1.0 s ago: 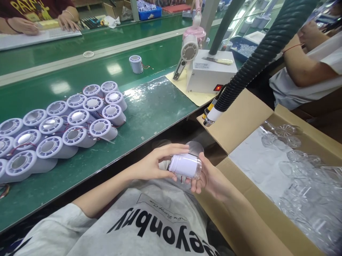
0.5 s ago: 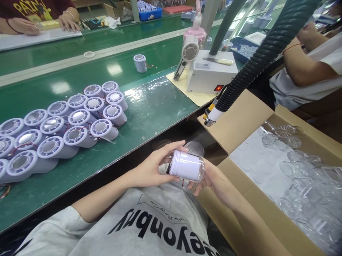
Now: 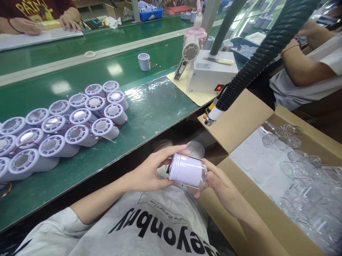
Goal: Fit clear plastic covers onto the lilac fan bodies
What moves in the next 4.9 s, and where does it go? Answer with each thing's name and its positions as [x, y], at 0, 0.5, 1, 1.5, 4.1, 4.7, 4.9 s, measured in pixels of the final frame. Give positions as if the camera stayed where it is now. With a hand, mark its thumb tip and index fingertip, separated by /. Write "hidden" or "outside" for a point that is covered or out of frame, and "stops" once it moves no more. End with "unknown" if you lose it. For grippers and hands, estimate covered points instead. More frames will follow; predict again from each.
lilac fan body: [186, 170] [185, 169] [187, 174] [187, 171] [127, 67] stops
clear plastic cover: [193, 172] [191, 170] [191, 175] [191, 172] [127, 68] stops
lilac fan body: [111, 88] [111, 88] [111, 88] [111, 88] [131, 107] [168, 163] [169, 158]
left hand: [178, 184]/[189, 148] [183, 186]/[188, 154] [178, 189]/[188, 154] [188, 175]/[192, 161] [128, 94]/[137, 99] [174, 163]/[179, 165] [176, 163]/[177, 152]
right hand: [204, 168]/[187, 169] [195, 182]/[194, 171] [190, 183]/[185, 164] [192, 183]/[189, 163] unknown

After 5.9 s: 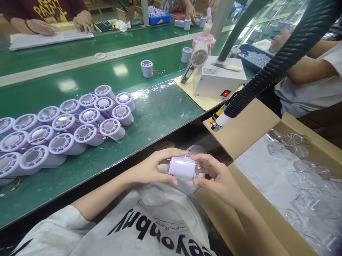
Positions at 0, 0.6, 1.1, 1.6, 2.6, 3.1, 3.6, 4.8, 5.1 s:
lilac fan body: [182, 167] [182, 169] [183, 169] [184, 169] [168, 91] [162, 63] stops
clear plastic cover: [190, 169] [191, 171] [191, 171] [189, 171] [169, 92] [162, 65] stops
lilac fan body: [126, 102] [126, 102] [126, 102] [126, 102] [126, 102] [119, 99] [159, 141] [168, 167] [166, 170]
clear plastic cover: hidden hidden hidden hidden hidden hidden [215, 166] [187, 162] [184, 166]
right hand: [191, 179]/[190, 160] [195, 164]/[190, 163] [194, 154]/[183, 179] [191, 182]/[188, 160] unknown

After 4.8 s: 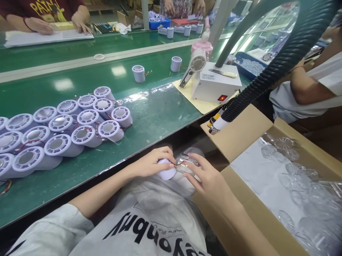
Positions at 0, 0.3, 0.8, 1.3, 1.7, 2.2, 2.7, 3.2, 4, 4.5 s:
lilac fan body: [166, 169] [164, 173] [171, 164] [175, 167] [177, 171] [180, 174] [186, 164] [207, 140] [198, 172] [194, 175]
clear plastic cover: [185, 164] [182, 169] [185, 171] [188, 170] [188, 174] [188, 176] [191, 167] [206, 144] [204, 175] [199, 178]
left hand: [174, 166]/[175, 168] [173, 169]/[174, 172] [177, 174]/[179, 159] [177, 180]/[181, 155] [175, 189]/[184, 157] [175, 192]/[186, 158] [182, 175]/[188, 145] [208, 142]/[207, 132] [185, 188]/[204, 158] [181, 195]/[202, 160]
right hand: [187, 172]/[183, 164] [185, 175]/[181, 169] [179, 170]/[176, 172] [184, 178]/[183, 168] [186, 183]/[185, 165] [190, 181]/[188, 165] [198, 162]/[192, 159] [214, 142]/[202, 142] [204, 180]/[203, 164] [207, 167]/[196, 174]

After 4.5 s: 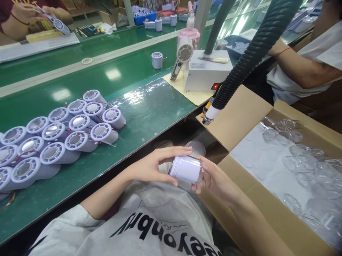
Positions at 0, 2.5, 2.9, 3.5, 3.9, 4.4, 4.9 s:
lilac fan body: [185, 169] [119, 71] stops
clear plastic cover: [192, 171] [120, 73] stops
lilac fan body: [114, 118] [115, 118] [161, 154] [167, 166] [172, 162] [173, 166] [176, 162]
clear plastic cover: hidden hidden [191, 160] [186, 159] [189, 162] [187, 167] [189, 164]
left hand: [177, 189]/[194, 152] [132, 117]/[116, 116] [160, 137]/[167, 145] [168, 140]/[175, 161] [178, 163]/[178, 157] [175, 181]/[180, 155] [173, 179]/[179, 149]

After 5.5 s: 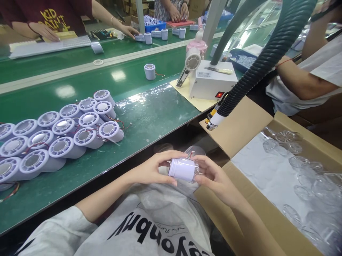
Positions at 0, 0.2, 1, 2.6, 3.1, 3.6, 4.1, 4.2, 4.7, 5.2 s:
lilac fan body: [182, 169] [182, 169] [181, 168] hidden [129, 71] stops
clear plastic cover: [190, 171] [190, 172] [188, 170] hidden [130, 73] stops
lilac fan body: [104, 97] [104, 97] [104, 97] hidden hidden [129, 90] [144, 109] [148, 108] [171, 166] [176, 165]
clear plastic cover: hidden hidden hidden hidden hidden hidden [216, 159] [204, 158] [189, 160] [188, 165]
right hand: [193, 175]/[190, 160] [195, 170]/[190, 162] [195, 158]/[183, 173] [274, 139]/[279, 138] unknown

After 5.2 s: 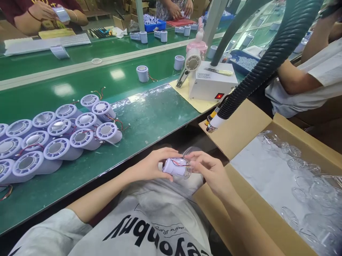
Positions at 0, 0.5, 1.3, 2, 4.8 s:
lilac fan body: [175, 167] [175, 167] [175, 170] [176, 171] [122, 69]
clear plastic cover: [188, 168] [186, 169] [183, 172] [184, 173] [122, 71]
lilac fan body: [90, 102] [90, 102] [90, 102] [90, 102] [137, 139]
left hand: [176, 184]/[183, 157] [175, 184]/[183, 154] [171, 190]/[183, 157] [173, 188]/[182, 161] [137, 127]/[139, 114]
right hand: [190, 160]/[194, 172] [184, 180]/[183, 162] [188, 168]/[185, 164] [191, 157]/[178, 182] unknown

